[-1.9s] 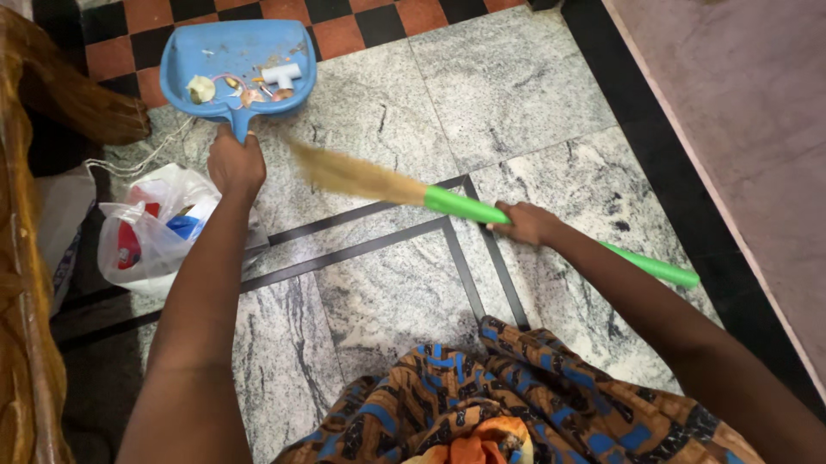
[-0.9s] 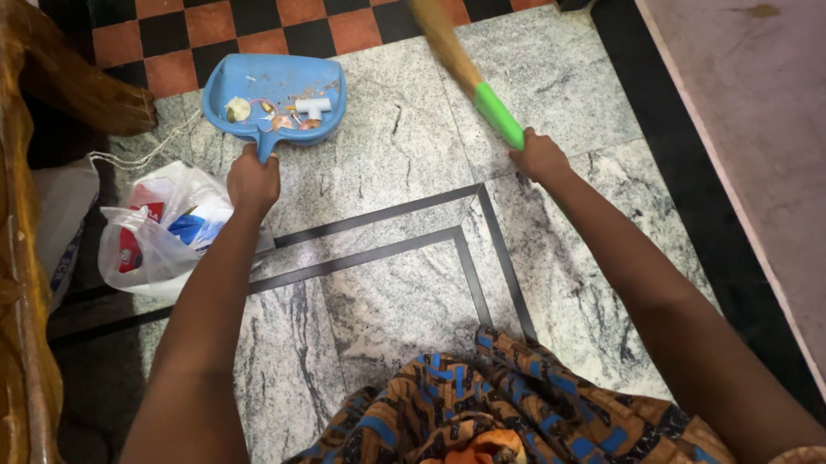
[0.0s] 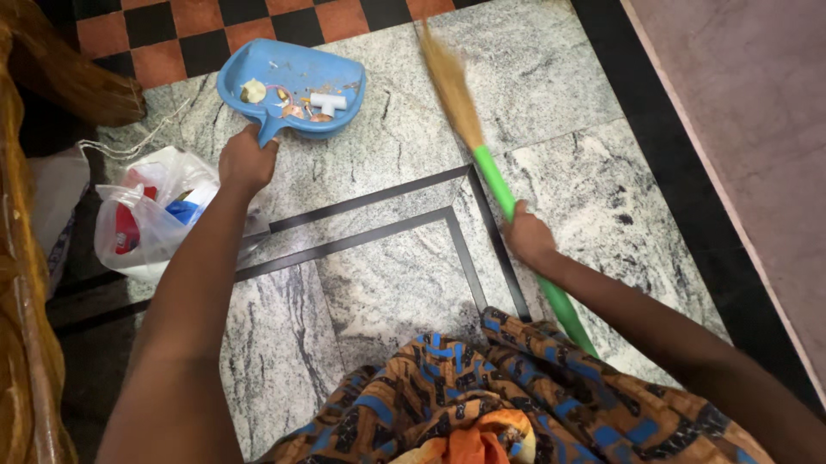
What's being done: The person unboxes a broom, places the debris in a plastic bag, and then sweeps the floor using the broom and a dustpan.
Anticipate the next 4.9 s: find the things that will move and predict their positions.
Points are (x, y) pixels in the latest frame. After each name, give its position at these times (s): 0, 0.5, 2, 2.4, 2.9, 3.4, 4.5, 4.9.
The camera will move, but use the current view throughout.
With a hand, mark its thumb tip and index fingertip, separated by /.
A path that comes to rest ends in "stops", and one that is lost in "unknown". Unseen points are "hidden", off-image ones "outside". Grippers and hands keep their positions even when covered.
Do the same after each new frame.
blue plastic dustpan: (290, 88) (281, 89) (265, 87) (326, 116) (366, 139) (362, 139) (338, 147) (319, 157)
grass broom with green handle: (501, 188) (509, 164) (493, 163) (534, 172) (519, 180) (510, 187) (521, 162) (480, 209)
left hand: (276, 141)/(262, 134) (265, 143)/(248, 132) (257, 144)/(240, 132) (301, 164)/(291, 155) (329, 168)/(321, 153) (321, 169)/(315, 151) (292, 180)/(284, 160) (277, 190)/(268, 173)
right hand: (505, 219)/(522, 209) (509, 185)/(525, 177) (495, 182)/(514, 174) (531, 191)/(550, 187) (519, 199)/(536, 188) (516, 209)/(527, 200) (519, 185)/(537, 177) (490, 230)/(502, 214)

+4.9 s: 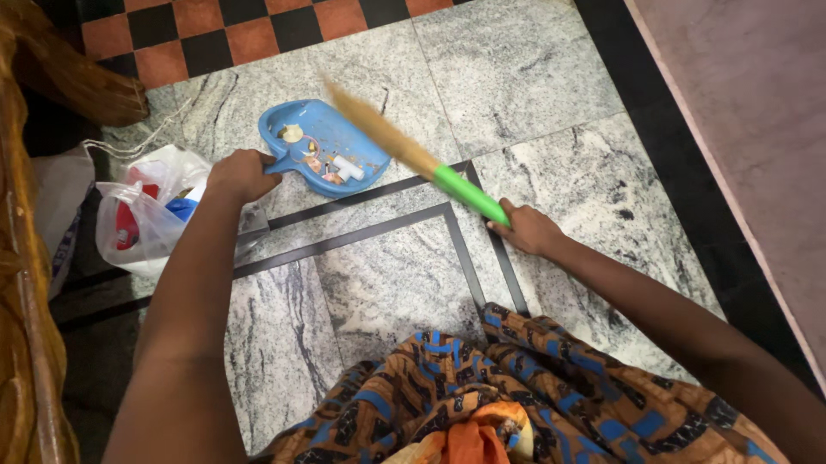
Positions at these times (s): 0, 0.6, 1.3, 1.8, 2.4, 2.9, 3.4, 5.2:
blue plastic dustpan: (323, 148) (278, 110) (253, 100) (239, 67) (315, 101) (371, 123) (371, 119) (391, 101)
grass broom with green handle: (483, 202) (493, 195) (481, 214) (437, 246) (521, 154) (547, 148) (526, 179) (552, 167)
left hand: (281, 181)/(273, 164) (252, 163)/(243, 150) (243, 144)/(225, 130) (241, 137)/(223, 121) (287, 155)/(275, 139) (332, 160)/(329, 145) (332, 150)/(331, 136) (547, 309)/(593, 285)
right hand: (493, 223)/(505, 208) (507, 225)/(517, 211) (494, 228)/(501, 225) (444, 261)/(456, 247) (522, 176)/(531, 180) (547, 173)/(565, 158) (532, 210)/(544, 197) (552, 191)/(572, 173)

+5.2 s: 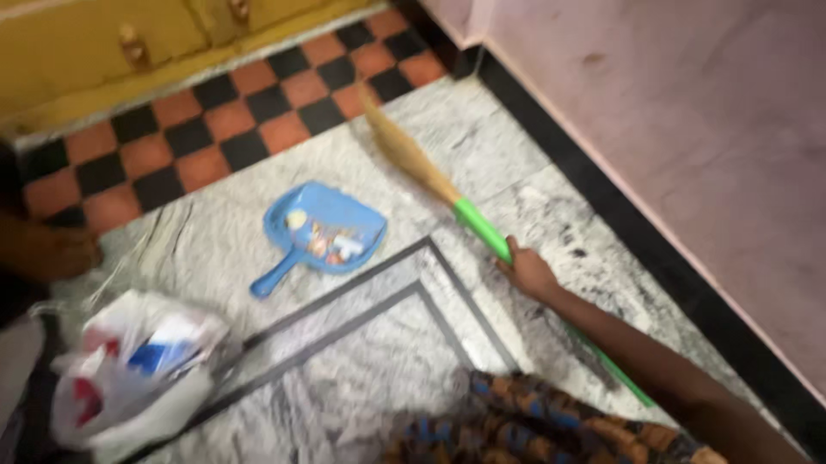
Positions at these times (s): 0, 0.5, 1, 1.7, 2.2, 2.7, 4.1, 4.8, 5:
blue plastic dustpan: (324, 231) (324, 231) (322, 225) (319, 217) (375, 140) (419, 129) outside outside outside
grass broom with green handle: (490, 240) (531, 194) (520, 184) (532, 236) (587, 279) (690, 437) outside outside outside
left hand: (514, 443)/(547, 411) (285, 220)/(266, 210) (288, 267)/(267, 284) (290, 263)/(275, 267) (353, 193)/(339, 197) (369, 172)/(351, 171) outside outside outside
right hand: (496, 262)/(509, 242) (524, 222)/(543, 214) (508, 196)/(519, 193) (520, 237)/(535, 234) (576, 302)/(601, 287) (632, 411)/(647, 372) outside outside outside

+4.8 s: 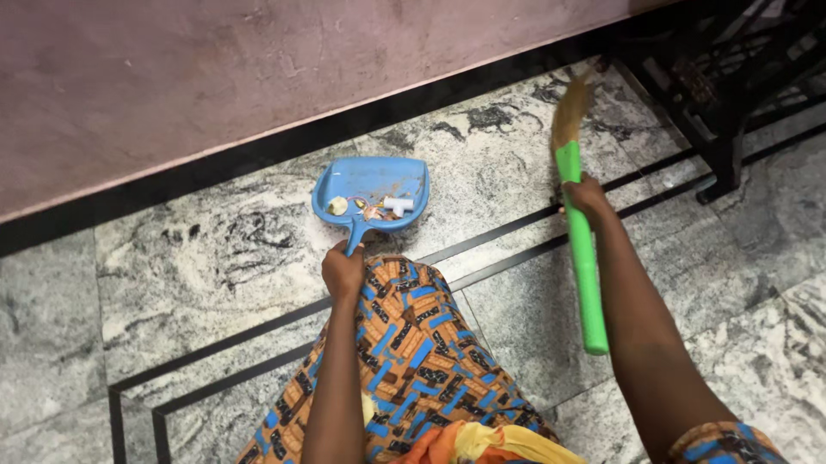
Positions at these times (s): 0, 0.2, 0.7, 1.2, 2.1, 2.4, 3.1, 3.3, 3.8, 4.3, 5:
blue plastic dustpan: (370, 195) (354, 206) (322, 234) (305, 248) (268, 282) (252, 291) (238, 298) (233, 305) (225, 305) (202, 321) (189, 334)
grass broom with green handle: (574, 193) (539, 197) (458, 228) (422, 251) (385, 269) (355, 285) (341, 289) (333, 292) (335, 265) (315, 276) (302, 237)
left hand: (359, 245)/(351, 243) (346, 254)/(337, 253) (314, 280)/(308, 280) (299, 295)/(291, 293) (278, 333)/(267, 332) (266, 339)/(257, 337) (254, 346)/(245, 343) (251, 348)/(244, 346) (245, 350)/(237, 350) (228, 362)/(223, 364) (216, 375)/(210, 374)
right hand: (565, 185)/(568, 179) (529, 191)/(535, 183) (447, 222)/(451, 212) (406, 248)/(407, 231) (365, 265)/(364, 249) (337, 284)/(336, 264) (329, 295)/(329, 268) (324, 301)/(321, 263) (330, 271)/(318, 238) (309, 285)/(293, 250) (308, 243)/(279, 228)

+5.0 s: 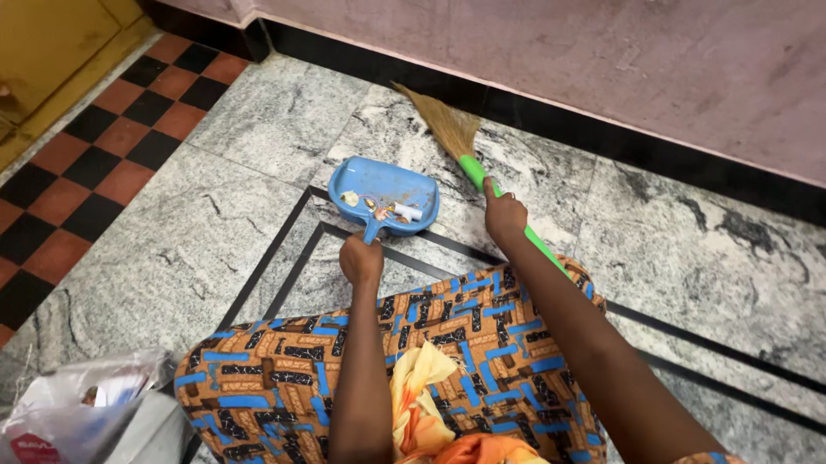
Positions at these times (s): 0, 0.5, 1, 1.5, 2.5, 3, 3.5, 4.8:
blue plastic dustpan: (383, 197) (336, 188) (299, 188) (293, 189) (259, 188) (231, 218) (232, 214) (190, 228)
grass broom with green handle: (497, 200) (486, 197) (457, 192) (479, 194) (472, 203) (410, 222) (468, 209) (396, 232)
left hand: (374, 238)/(370, 234) (325, 233)/(316, 235) (313, 235)/(306, 235) (311, 241)/(302, 239) (297, 241)/(285, 238) (274, 269)/(265, 269) (281, 261)/(268, 259) (256, 268)/(242, 269)
right hand: (498, 207)/(487, 179) (486, 207)/(478, 175) (464, 208)/(448, 179) (474, 203)/(469, 175) (471, 211)/(463, 184) (409, 231)/(397, 204) (458, 212)/(456, 185) (391, 242)/(405, 234)

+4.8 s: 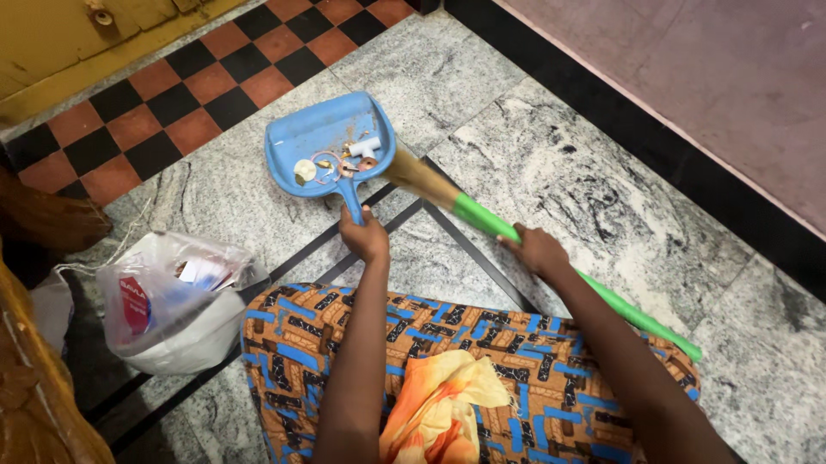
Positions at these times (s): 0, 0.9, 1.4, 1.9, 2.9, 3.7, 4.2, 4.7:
blue plastic dustpan: (330, 147) (259, 140) (207, 146) (202, 154) (188, 161) (175, 159) (186, 158) (213, 140)
grass broom with green handle: (506, 232) (413, 223) (422, 167) (311, 177) (285, 104) (257, 94) (304, 94) (303, 95)
left hand: (368, 208)/(355, 204) (293, 196)/(289, 199) (279, 189)/(267, 190) (274, 189)/(252, 193) (270, 185)/(244, 193) (264, 180)/(234, 189) (273, 182)/(239, 187) (282, 180)/(252, 179)
right hand: (499, 240)/(513, 238) (398, 225)/(418, 228) (412, 164)/(430, 192) (308, 174)/(332, 191) (275, 103)/(304, 117) (250, 92)/(277, 110) (302, 103)/(324, 115) (300, 94)/(319, 113)

